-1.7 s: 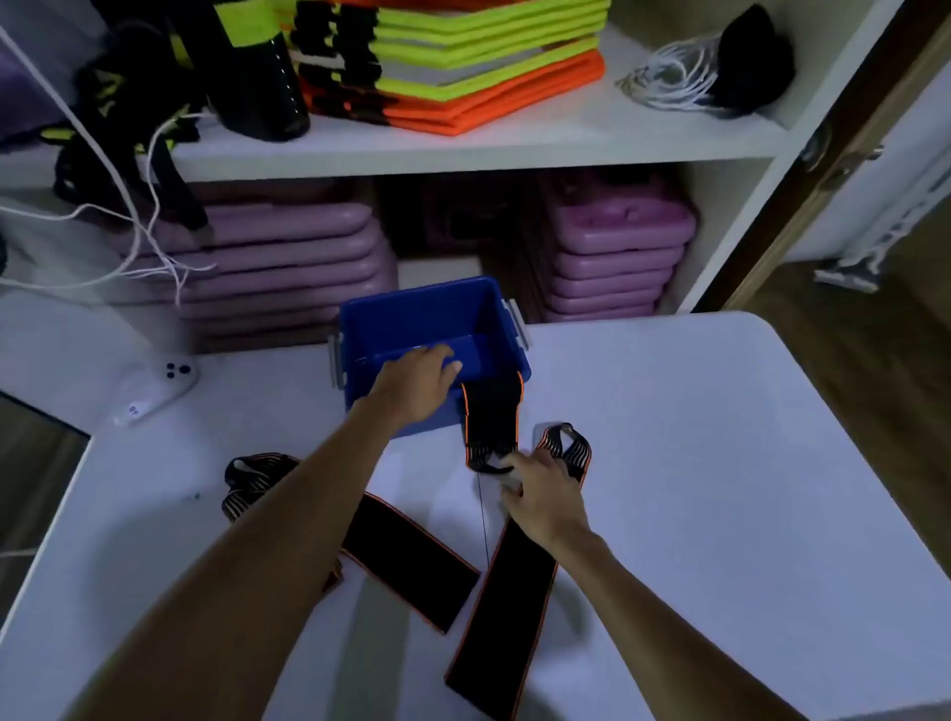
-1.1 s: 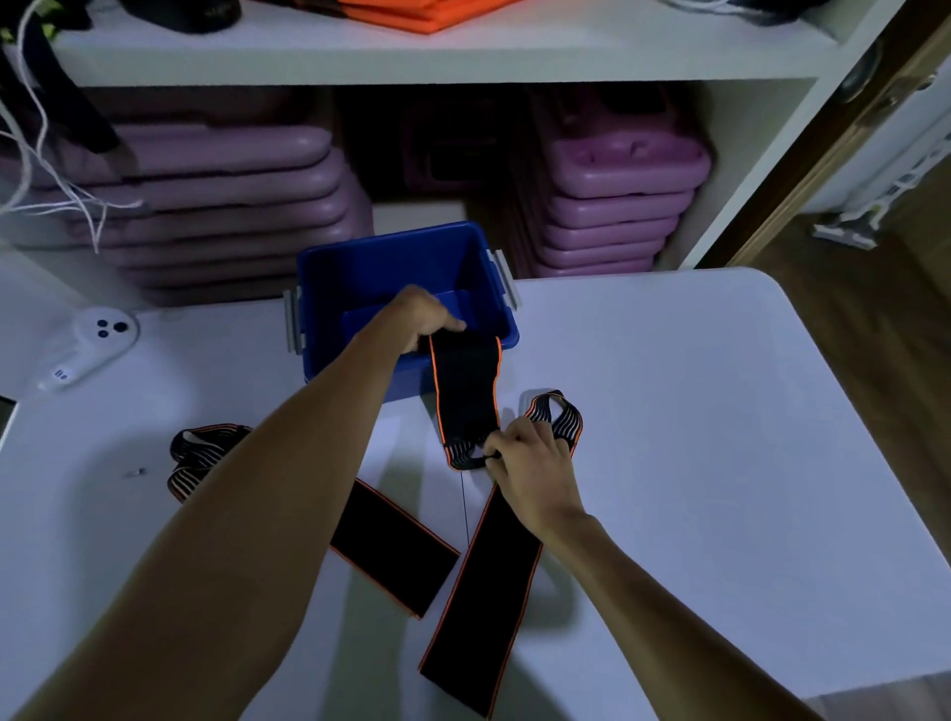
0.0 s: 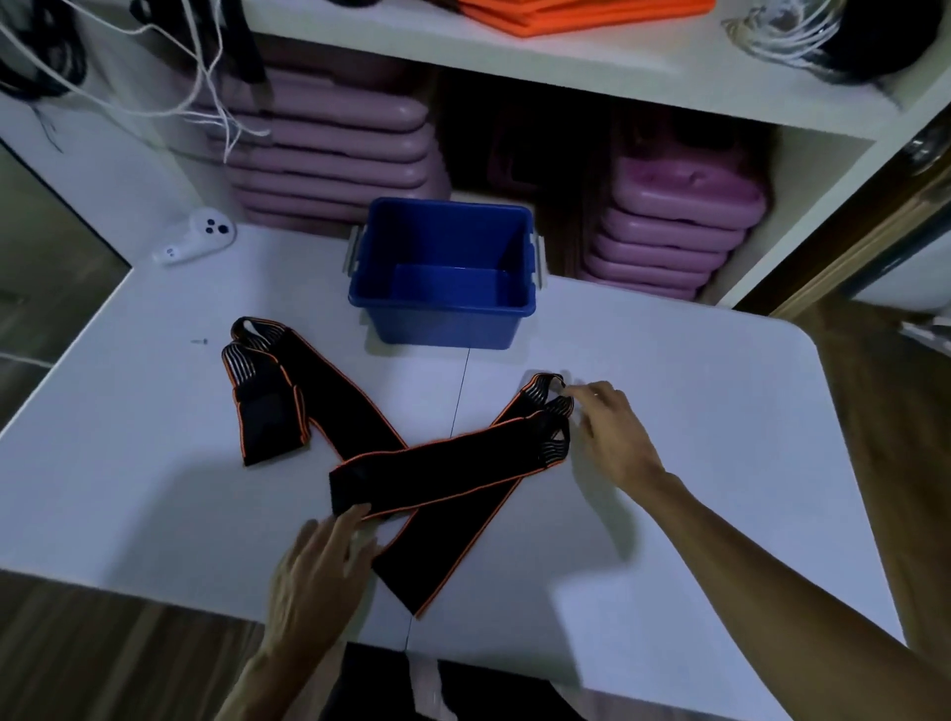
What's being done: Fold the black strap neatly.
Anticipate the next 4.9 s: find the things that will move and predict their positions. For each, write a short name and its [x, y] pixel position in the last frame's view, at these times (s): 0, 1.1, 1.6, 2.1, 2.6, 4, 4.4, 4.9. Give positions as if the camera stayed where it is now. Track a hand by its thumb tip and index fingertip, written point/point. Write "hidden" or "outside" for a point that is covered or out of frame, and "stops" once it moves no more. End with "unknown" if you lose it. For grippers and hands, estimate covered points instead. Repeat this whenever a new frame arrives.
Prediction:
black strap with orange edges: [450, 465] [478, 490] [473, 474] [470, 493] [473, 487] [496, 469] stops
left hand: [374, 543]/[365, 508] [436, 612]/[415, 563] [370, 547]/[383, 523] [386, 554]/[386, 552] [435, 604]/[399, 536] [397, 567]/[431, 518] [395, 534]/[445, 510] [424, 543]/[446, 521]
right hand: [590, 421]/[566, 392] [560, 405]/[557, 395] [567, 417]/[568, 393] [551, 398]/[549, 370] [549, 383]/[550, 381] [543, 441]/[551, 404] [446, 580]/[468, 523] [441, 563]/[456, 549]

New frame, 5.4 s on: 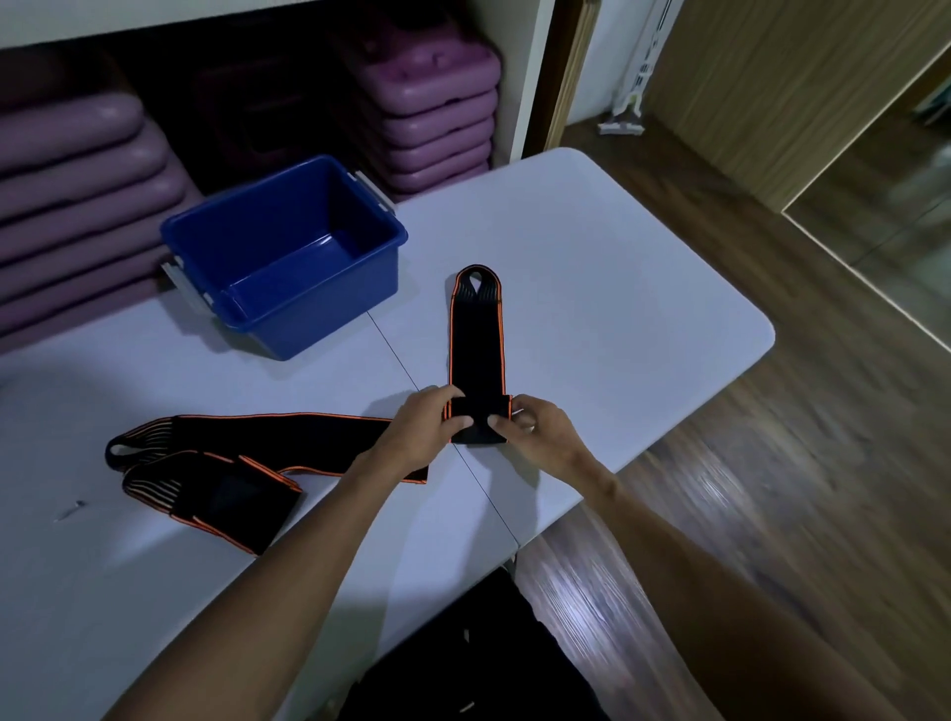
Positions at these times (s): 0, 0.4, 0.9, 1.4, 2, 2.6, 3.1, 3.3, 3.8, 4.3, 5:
black strap with orange edges: [478, 361] [480, 368] [483, 365] [485, 367] [486, 356] [485, 355] [488, 361] [490, 357] [491, 360] [488, 352] [386, 312]
left hand: [469, 415]/[463, 396] [470, 445]/[476, 437] [460, 407]/[461, 398] [452, 469]/[457, 418] [464, 382]/[455, 382] [460, 412]/[470, 373] [472, 361]/[463, 354] [474, 357]/[469, 349] [468, 370]/[468, 369] [467, 353]/[473, 337] [372, 341]/[371, 322]
right hand: [494, 415]/[500, 422] [503, 441]/[512, 450] [499, 402]/[505, 414] [490, 460]/[502, 417] [505, 387]/[498, 373] [503, 415]/[509, 381] [505, 365]/[515, 383] [511, 370]/[508, 359] [508, 378]/[511, 359] [504, 347]/[508, 324] [419, 313]/[405, 306]

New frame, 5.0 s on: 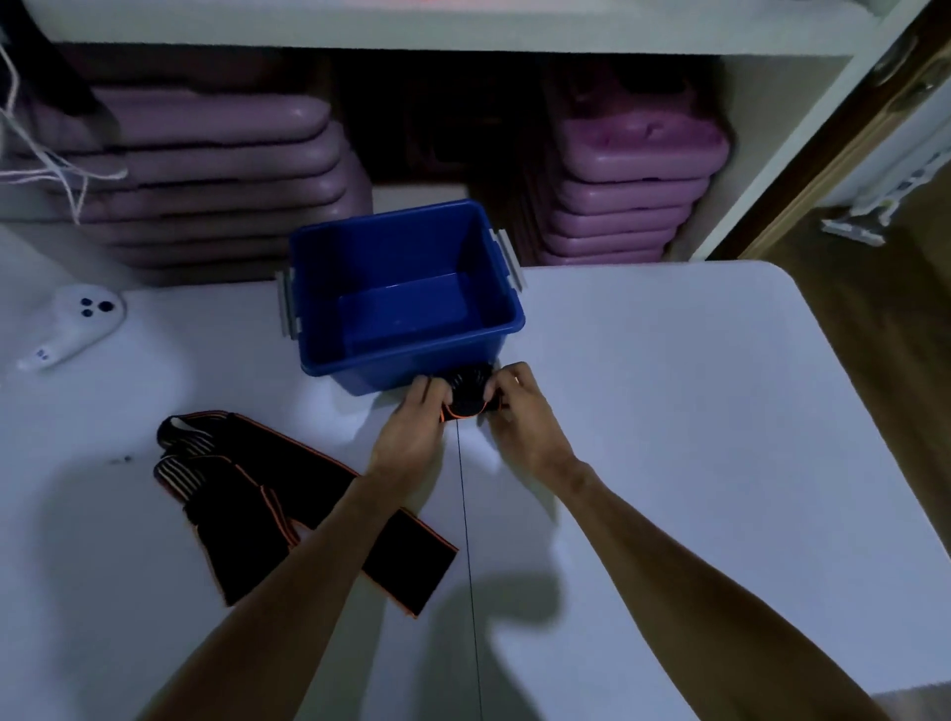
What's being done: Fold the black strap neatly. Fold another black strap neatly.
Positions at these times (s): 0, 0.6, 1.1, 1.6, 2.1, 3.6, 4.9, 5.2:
black strap with orange edges: [233, 520] [233, 520] [234, 520] [232, 548] [249, 501] [306, 493] [303, 511] [300, 513]
left hand: [437, 423]/[445, 403] [391, 468]/[386, 439] [227, 558]/[228, 533] [171, 514]/[160, 478] [152, 423]/[155, 414] [189, 414]/[159, 403] [401, 643]/[366, 598] [378, 630]/[363, 598]
right hand: [502, 410]/[490, 397] [460, 452]/[467, 437] [284, 581]/[301, 546] [249, 634]/[259, 525] [339, 600]/[342, 511] [381, 602]/[399, 532] [430, 600]/[397, 557] [427, 590]/[393, 556]

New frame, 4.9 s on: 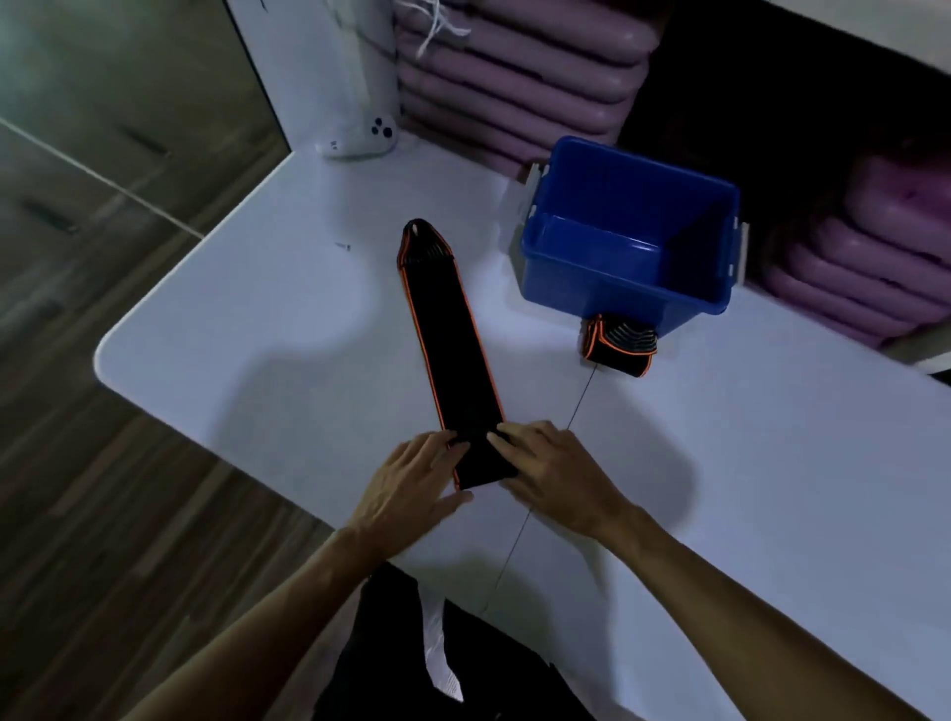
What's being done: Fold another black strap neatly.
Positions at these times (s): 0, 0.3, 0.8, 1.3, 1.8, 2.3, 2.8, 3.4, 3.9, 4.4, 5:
black strap with orange edges: [452, 354] [453, 351] [451, 346] [451, 342] [459, 359] [457, 355] [447, 372] [445, 368] [445, 374] [446, 399] [446, 406]
left hand: [471, 491]/[460, 445] [469, 465]/[461, 441] [448, 403]/[442, 408] [457, 452]/[451, 418] [447, 403]/[444, 393] [443, 404]/[440, 398] [454, 448]/[439, 430] [431, 400]/[422, 386] [448, 432]/[433, 394] [423, 386]/[409, 383] [431, 398]/[425, 384]
right hand: [504, 480]/[496, 433] [507, 471]/[496, 429] [491, 404]/[486, 395] [489, 404]/[486, 399] [488, 417]/[501, 413] [484, 408]/[484, 383] [483, 442]/[481, 409] [459, 393]/[467, 379] [462, 431]/[463, 388] [458, 414]/[459, 382] [459, 413]/[462, 383]

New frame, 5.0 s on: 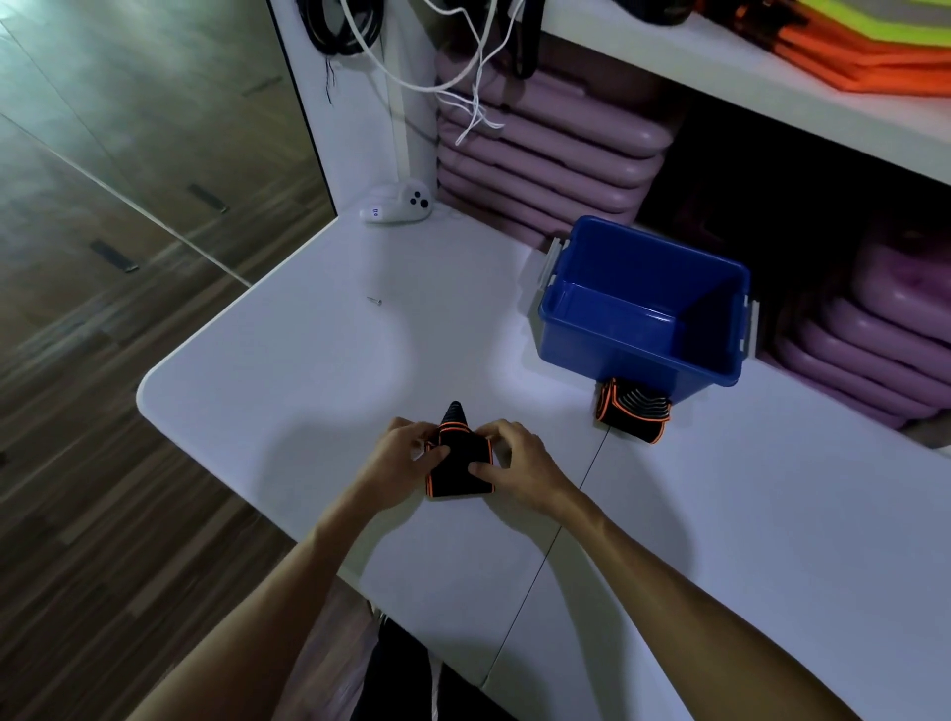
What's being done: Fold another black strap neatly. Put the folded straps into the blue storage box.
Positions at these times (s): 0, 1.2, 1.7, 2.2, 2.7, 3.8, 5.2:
black strap with orange edges: [633, 410] [633, 410] [633, 410] [633, 410] [633, 410] [630, 402] [642, 301]
black strap with orange edges: [459, 458] [600, 334] [601, 292] [590, 284] [593, 293] stops
left hand: [445, 450]/[441, 435] [556, 283]/[552, 258] [554, 268]/[564, 234] [562, 255]/[570, 225] [560, 260]/[570, 229] [556, 266]/[578, 222] [565, 261]/[571, 228]
right hand: [471, 466]/[477, 436] [602, 365]/[635, 308] [601, 313]/[608, 278] [600, 304]/[610, 265] [617, 282]/[636, 269] [627, 425]/[650, 390] [631, 332]/[652, 276]

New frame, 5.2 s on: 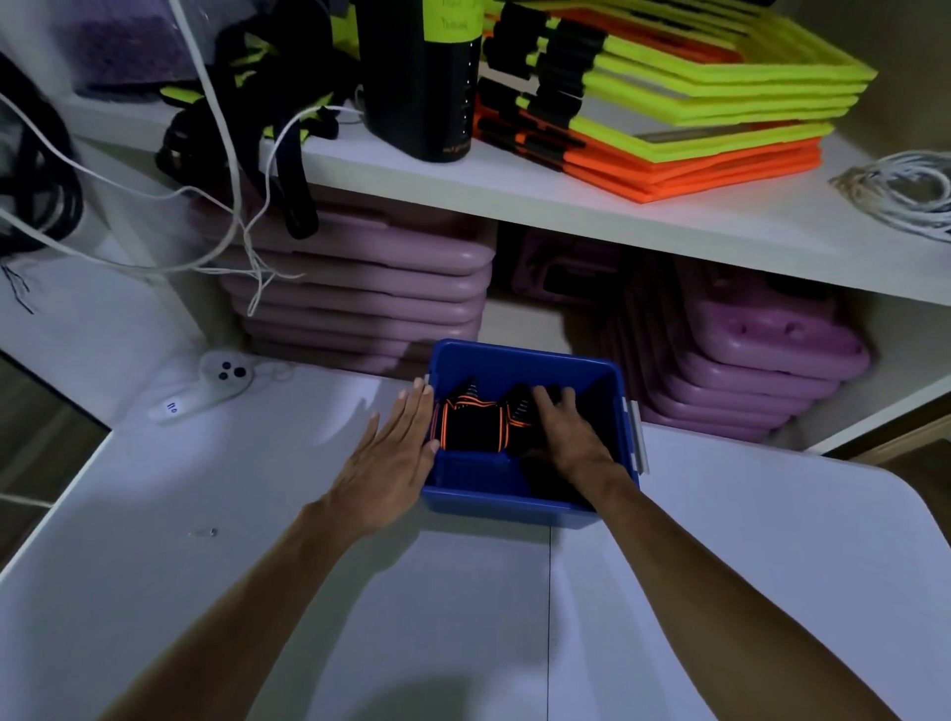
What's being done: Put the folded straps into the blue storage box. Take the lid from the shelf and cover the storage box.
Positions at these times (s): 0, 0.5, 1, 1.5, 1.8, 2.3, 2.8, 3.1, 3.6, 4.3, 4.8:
blue box lid with black handle: hidden hidden hidden hidden hidden hidden hidden [707, 215] [535, 448] [527, 423] [517, 423]
left hand: [434, 442]/[426, 385] [482, 389]/[456, 323] unknown
right hand: [529, 461]/[527, 393] [578, 372]/[607, 325] unknown

